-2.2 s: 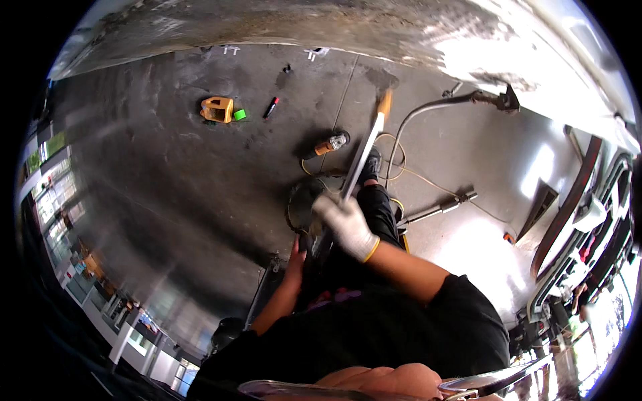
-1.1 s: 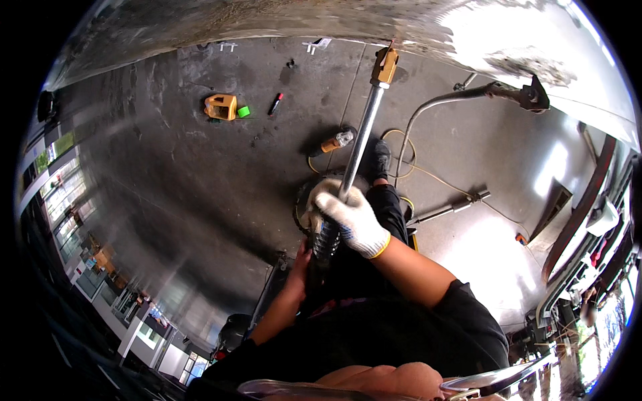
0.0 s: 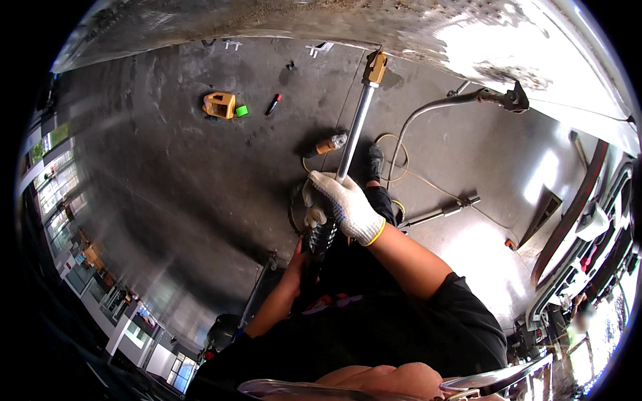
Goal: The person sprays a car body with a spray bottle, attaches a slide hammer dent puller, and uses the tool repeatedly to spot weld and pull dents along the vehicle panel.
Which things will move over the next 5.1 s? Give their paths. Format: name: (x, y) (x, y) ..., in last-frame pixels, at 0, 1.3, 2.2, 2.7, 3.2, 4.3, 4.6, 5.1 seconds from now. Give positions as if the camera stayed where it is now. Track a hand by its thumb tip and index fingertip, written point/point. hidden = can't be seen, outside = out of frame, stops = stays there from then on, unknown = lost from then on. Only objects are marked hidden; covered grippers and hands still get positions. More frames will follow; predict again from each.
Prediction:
left hand: (312, 251)/(306, 236) (302, 245)/(303, 234) (297, 241)/(296, 230) (301, 250)/(298, 241) (296, 236)/(301, 232) (305, 242)/(297, 230) (305, 244)/(297, 229) (299, 238)/(296, 225)
right hand: (314, 173)/(311, 196) (310, 192)/(299, 194) (363, 88)/(351, 107) (300, 196)/(291, 195) (313, 154)/(307, 161) (317, 171)/(315, 190) (315, 172)/(313, 192) (324, 144)/(321, 157)

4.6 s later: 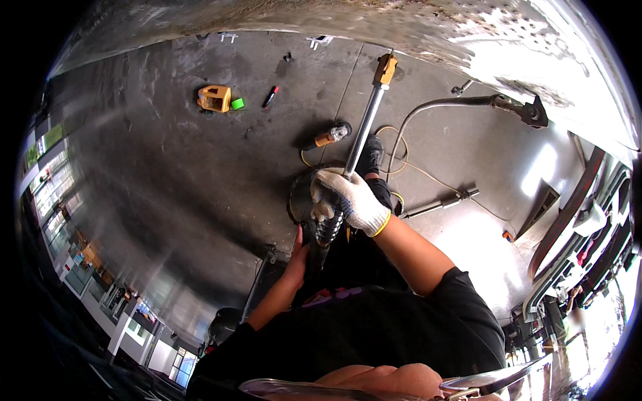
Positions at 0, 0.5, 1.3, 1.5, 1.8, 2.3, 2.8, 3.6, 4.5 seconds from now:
slide hammer dent puller with brass tip: (348, 173) (340, 177) (347, 175) (350, 172) (349, 174) (341, 195) (346, 176) (335, 191) (350, 178)
left hand: (306, 242)/(298, 227) (300, 235)/(296, 222) (303, 245)/(320, 246) (302, 243)/(321, 250) (307, 238)/(317, 238) (300, 248)/(310, 246) (299, 241)/(317, 250) (301, 254)/(298, 240) (312, 251)/(306, 234)
right hand: (320, 173)/(318, 194) (329, 145)/(325, 157) (325, 180)/(321, 204) (325, 190)/(320, 205) (350, 120)/(344, 142) (309, 212)/(308, 229) (316, 180)/(313, 202) (304, 203)/(300, 220) (326, 180)/(321, 200)

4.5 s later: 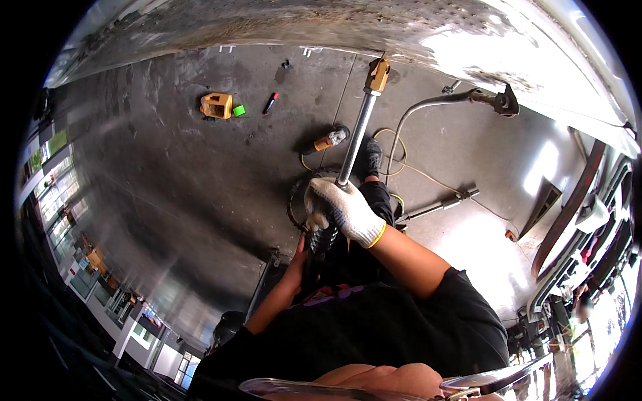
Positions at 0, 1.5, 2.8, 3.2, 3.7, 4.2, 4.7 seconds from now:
slide hammer dent puller with brass tip: (343, 179) (329, 226) (334, 221) (339, 191) (343, 178) stops
left hand: (310, 250)/(305, 234) (297, 264)/(296, 250) (294, 264)/(294, 250) (300, 253)/(299, 241) (303, 249)/(299, 235) (304, 245)/(305, 233) (297, 232)/(300, 225)
right hand: (316, 180)/(312, 199) (301, 233)/(298, 240) (297, 235)/(300, 248) (309, 196)/(307, 219) (313, 183)/(312, 206) (312, 177)/(308, 203) (325, 149)/(314, 175)

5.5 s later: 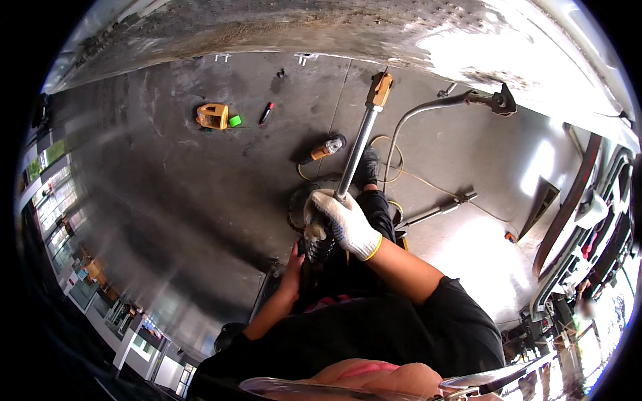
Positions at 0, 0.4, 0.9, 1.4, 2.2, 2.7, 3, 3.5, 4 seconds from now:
slide hammer dent puller with brass tip: (342, 191) (342, 186) (348, 184) (337, 211) (342, 188) (338, 228) (346, 204) (351, 191) (348, 192)
left hand: (300, 248)/(305, 243) (306, 257)/(302, 239) (312, 258)/(318, 268) (306, 260)/(312, 272) (309, 251)/(321, 264) (307, 277)/(316, 283) (317, 269)/(323, 277) (322, 262)/(328, 271) (320, 255)/(324, 250)
right hand: (313, 196)/(310, 215) (314, 186)/(310, 208) (330, 153)/(314, 159) (301, 220)/(302, 235) (312, 200)/(306, 212) (298, 243)/(304, 255) (314, 205)/(311, 230) (318, 191)/(317, 218) (333, 153)/(327, 178)

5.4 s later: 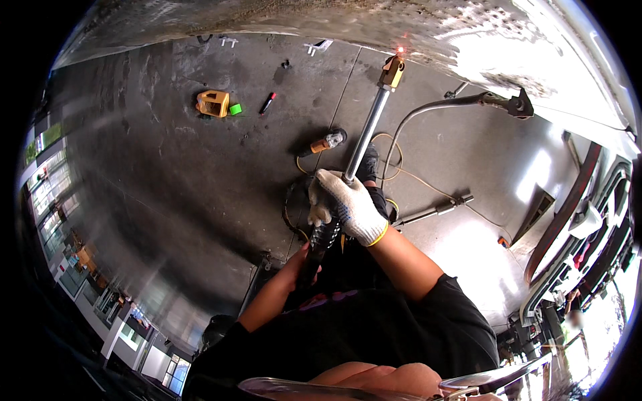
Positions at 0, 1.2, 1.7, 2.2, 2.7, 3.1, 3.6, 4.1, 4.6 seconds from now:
slide hammer dent puller with brass tip: (349, 176) (221, 233) (285, 203) (346, 185) (345, 190) (338, 186) (348, 182) (341, 181) (333, 181)
left hand: (307, 242)/(318, 258) (306, 248)/(312, 266) (307, 252)/(314, 266) (317, 263)/(323, 274) (318, 264)/(326, 274) (305, 256)/(311, 270) (310, 260)/(313, 270) (304, 258)/(313, 273) (289, 251)/(298, 271)
right hand: (321, 173)/(317, 197) (336, 245)/(319, 192) (321, 219)/(339, 152) (325, 188)/(318, 207) (329, 201)/(314, 207) (320, 176)/(316, 189) (320, 185)/(315, 211) (317, 184)/(311, 213) (367, 97)/(349, 122)

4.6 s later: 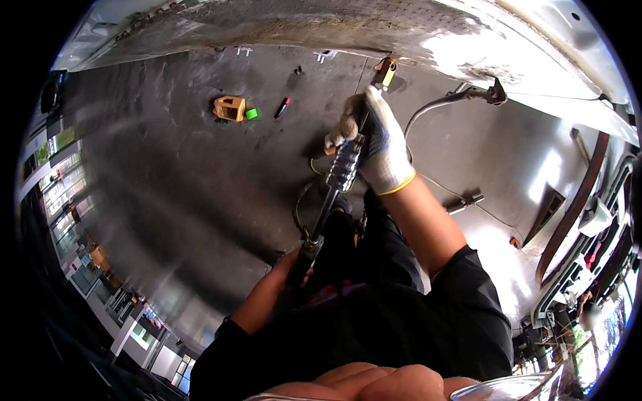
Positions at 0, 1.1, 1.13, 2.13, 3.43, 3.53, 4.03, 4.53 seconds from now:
slide hammer dent puller with brass tip: (341, 175) (343, 179) (344, 179) (317, 249) (342, 197) (350, 186) (356, 173) (355, 167)
left hand: (302, 245)/(310, 263) (303, 257)/(314, 272) (303, 257)/(314, 272) (289, 278)/(301, 277) (295, 246)/(308, 239) (301, 246)/(314, 238) (312, 247)/(324, 239) (315, 245)/(327, 239)
right hand: (364, 98)/(350, 121) (320, 176)/(316, 205) (320, 176)/(316, 204) (286, 263)/(289, 273) (314, 222)/(311, 227) (323, 209)/(319, 213) (332, 189)/(325, 190) (336, 176)/(328, 190)

